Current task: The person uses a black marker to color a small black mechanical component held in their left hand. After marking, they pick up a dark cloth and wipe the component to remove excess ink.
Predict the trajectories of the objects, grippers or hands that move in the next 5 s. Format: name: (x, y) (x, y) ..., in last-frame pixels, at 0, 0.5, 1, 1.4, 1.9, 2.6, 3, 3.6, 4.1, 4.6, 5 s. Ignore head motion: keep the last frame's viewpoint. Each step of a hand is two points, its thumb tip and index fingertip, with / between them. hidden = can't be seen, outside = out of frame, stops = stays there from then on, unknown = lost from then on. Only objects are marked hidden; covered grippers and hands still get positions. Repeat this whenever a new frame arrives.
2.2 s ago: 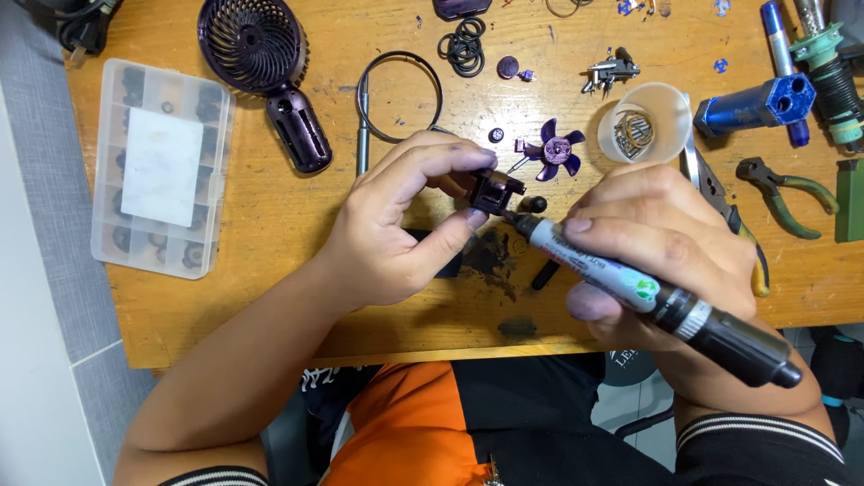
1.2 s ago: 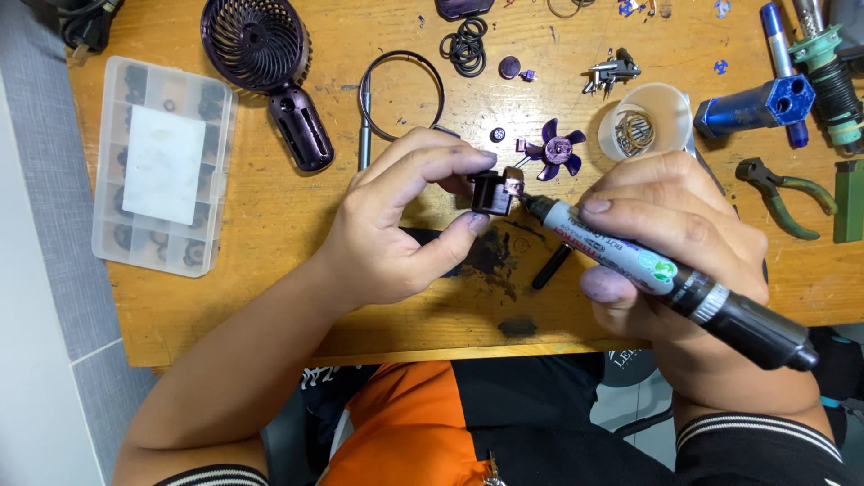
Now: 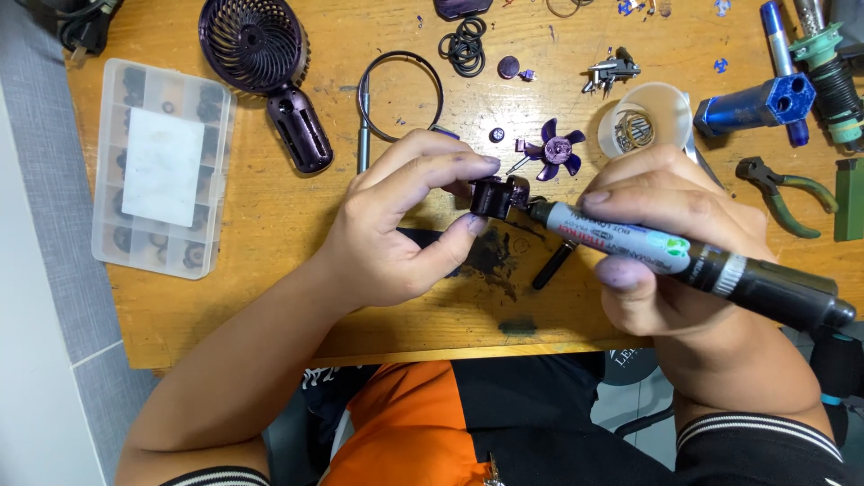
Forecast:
right hand: (606, 263)/(591, 209) (610, 260)/(596, 200) (607, 271)/(591, 214) (593, 280)/(577, 223) (593, 272)/(581, 220) (607, 264)/(591, 208) (613, 277)/(593, 228) (616, 273)/(597, 213) (609, 266)/(590, 207) (621, 270)/(600, 207) (596, 276)/(579, 223)

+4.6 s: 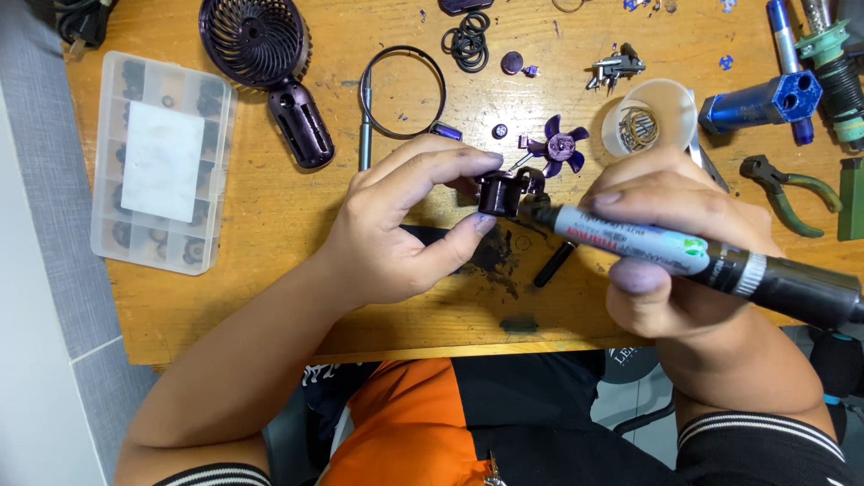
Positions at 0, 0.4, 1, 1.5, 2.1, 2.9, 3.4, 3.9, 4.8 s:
black permanent marker: (699, 259) (676, 264) (673, 268) (663, 266) (656, 266) (670, 264) (675, 262) (681, 260) (682, 267)
right hand: (626, 268)/(605, 205) (600, 274)/(584, 221) (603, 279)/(581, 216) (594, 279)/(578, 209) (586, 276)/(574, 205) (601, 278)/(579, 211) (606, 273)/(584, 208) (614, 274)/(591, 206) (604, 273)/(588, 215)

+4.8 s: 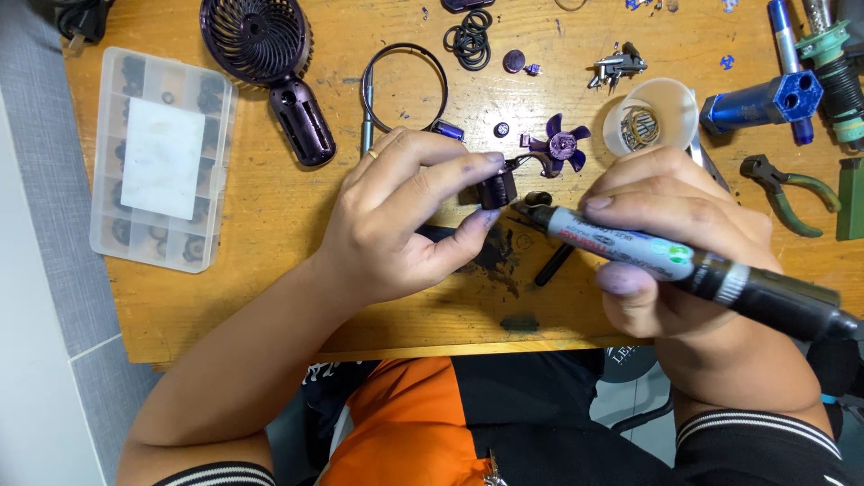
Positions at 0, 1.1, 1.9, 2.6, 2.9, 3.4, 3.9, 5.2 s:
black permanent marker: (686, 266) (621, 159) (625, 164) (588, 182) (640, 157) (598, 174) (608, 158) (752, 235)
small dark purple motor housing: (497, 185) (502, 220) (509, 158) (480, 167) (487, 178) (516, 208) (545, 190) (515, 203)
left hand: (492, 200)/(489, 163) (474, 212)/(505, 203) (484, 233)/(500, 152) (495, 206)/(499, 190) (499, 217)/(506, 197) (493, 230)/(494, 217) (503, 246)/(505, 199) (479, 226)/(477, 192)
right hand: (608, 272)/(591, 215) (559, 191)/(585, 122) (561, 187)/(608, 138) (527, 208)/(565, 158) (579, 189)/(622, 121) (521, 282)/(577, 156) (527, 224)/(581, 128) (726, 267)/(660, 187)

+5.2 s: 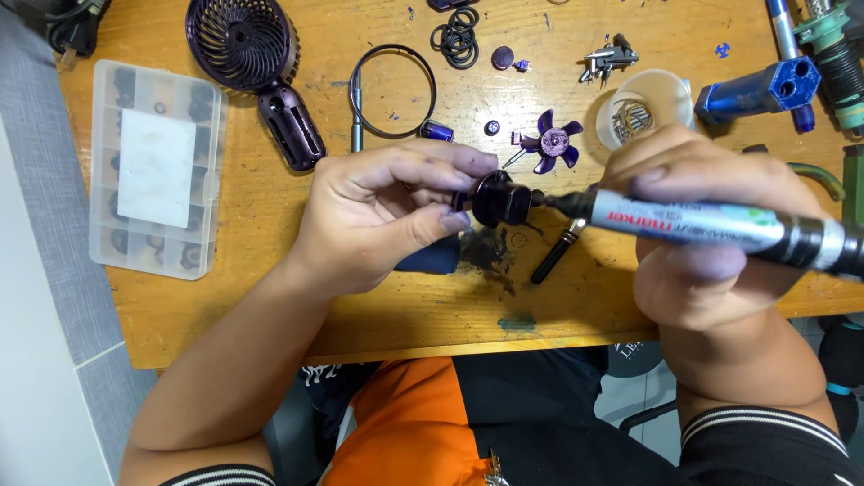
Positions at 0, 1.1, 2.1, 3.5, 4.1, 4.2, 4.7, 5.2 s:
black permanent marker: (736, 227) (701, 264) (675, 232) (658, 258) (650, 268) (644, 269) (676, 282) (682, 279)
small dark purple motor housing: (499, 201) (486, 199) (486, 184) (478, 175) (474, 173) (473, 172) (470, 183) (473, 194)
left hand: (465, 225)/(460, 191) (452, 216)/(443, 187) (457, 197)/(461, 183) (448, 183)/(444, 152) (439, 172)/(435, 141) (439, 171)/(434, 143) (429, 173)/(433, 144) (429, 182)/(431, 149)
right hand: (708, 261)/(644, 180) (623, 282)/(596, 199) (601, 244)/(582, 192) (588, 265)/(567, 201) (576, 280)/(565, 212) (570, 282)/(558, 209) (593, 296)/(587, 230) (606, 289)/(589, 213)

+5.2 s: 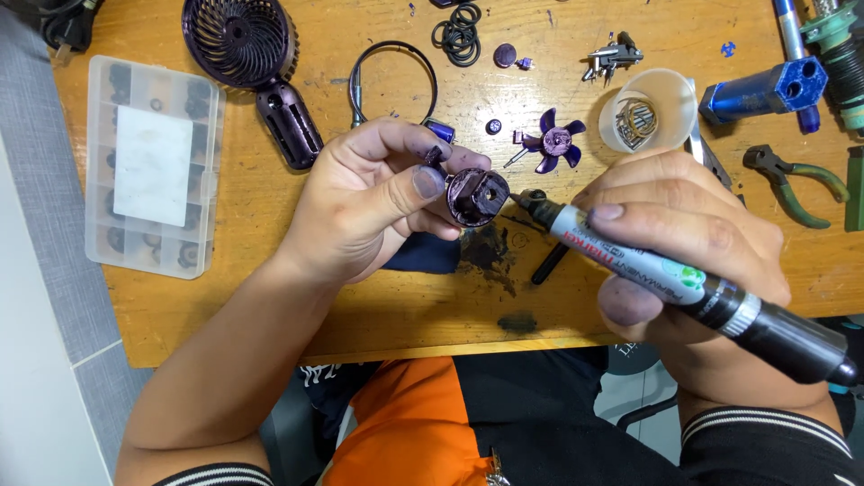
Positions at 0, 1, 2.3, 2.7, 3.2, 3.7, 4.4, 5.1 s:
black permanent marker: (690, 286) (673, 300) (700, 273) (685, 269) (684, 273) (696, 281) (683, 285) (668, 289)
right hand: (612, 295)/(596, 217) (598, 313)/(579, 234) (622, 284)/(602, 206) (608, 282)/(590, 204) (609, 284)/(592, 204) (619, 291)/(595, 227) (613, 301)/(584, 225) (601, 317)/(568, 239)

